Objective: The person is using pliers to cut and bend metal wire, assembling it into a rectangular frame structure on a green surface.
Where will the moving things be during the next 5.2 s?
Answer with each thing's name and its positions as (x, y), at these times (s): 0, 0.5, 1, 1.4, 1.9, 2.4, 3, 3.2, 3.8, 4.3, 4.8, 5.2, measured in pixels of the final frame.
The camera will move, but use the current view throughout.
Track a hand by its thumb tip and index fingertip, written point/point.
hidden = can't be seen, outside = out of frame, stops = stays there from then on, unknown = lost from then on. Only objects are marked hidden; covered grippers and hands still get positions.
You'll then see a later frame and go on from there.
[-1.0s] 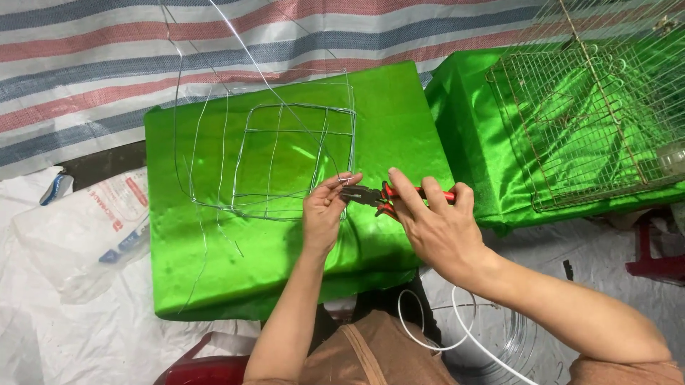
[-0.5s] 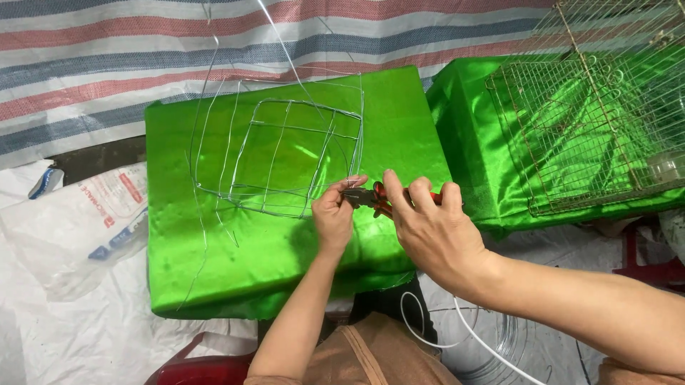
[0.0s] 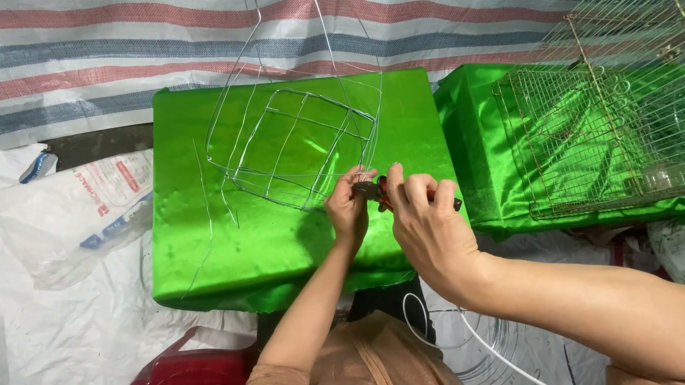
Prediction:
red and black pliers: (394, 196) (389, 194) (381, 189) (377, 187) (382, 189) (371, 182) (392, 234) (382, 225) (381, 222) (383, 222) (385, 223) (389, 221)
rectangular silver wire frame: (302, 137) (302, 138) (298, 138) (295, 139) (298, 138) (302, 136) (304, 132) (308, 133) (314, 132) stops
left hand: (362, 183)/(368, 171) (367, 179)/(371, 186) (362, 180)/(364, 175) (364, 180)/(366, 176) (369, 184)/(372, 176) (372, 180)/(376, 182) (349, 176)/(363, 168) (350, 176)/(363, 172) (347, 181)/(362, 175) (345, 181)/(356, 180) stops
right hand: (428, 214)/(413, 185) (421, 210)/(418, 187) (404, 195)/(402, 175) (404, 198)/(398, 175) (399, 195)/(419, 196) (404, 187)/(413, 194) (407, 276)/(379, 241) (409, 273)/(366, 235) (418, 263)/(368, 224) (413, 259)/(378, 227) (419, 264)/(373, 226) (430, 256)/(375, 224)

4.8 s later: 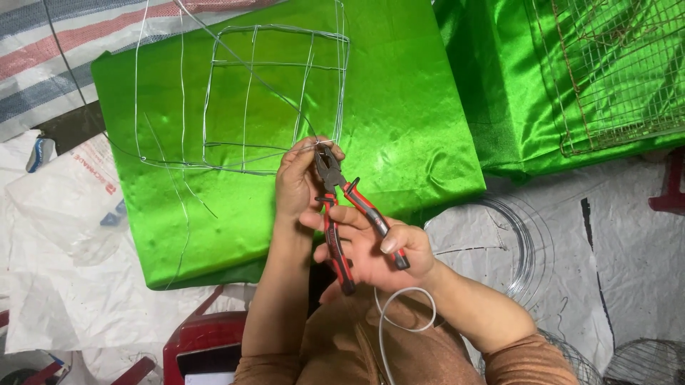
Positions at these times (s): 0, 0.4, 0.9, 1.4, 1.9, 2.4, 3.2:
red and black pliers: (345, 207) (349, 204) (348, 202) (366, 208) (363, 205) (356, 204) (366, 197)
left hand: (308, 143)/(327, 143) (307, 145)/(326, 143) (304, 146)/(322, 148) (310, 140)/(319, 121) (314, 138)/(323, 123) (310, 142)/(323, 132) (307, 140)/(316, 121)
right hand: (390, 255)/(330, 213) (402, 245)/(333, 209) (392, 239)/(334, 209) (388, 264)/(349, 226) (389, 258)/(345, 217) (400, 251)/(348, 222) (383, 251)/(353, 222)

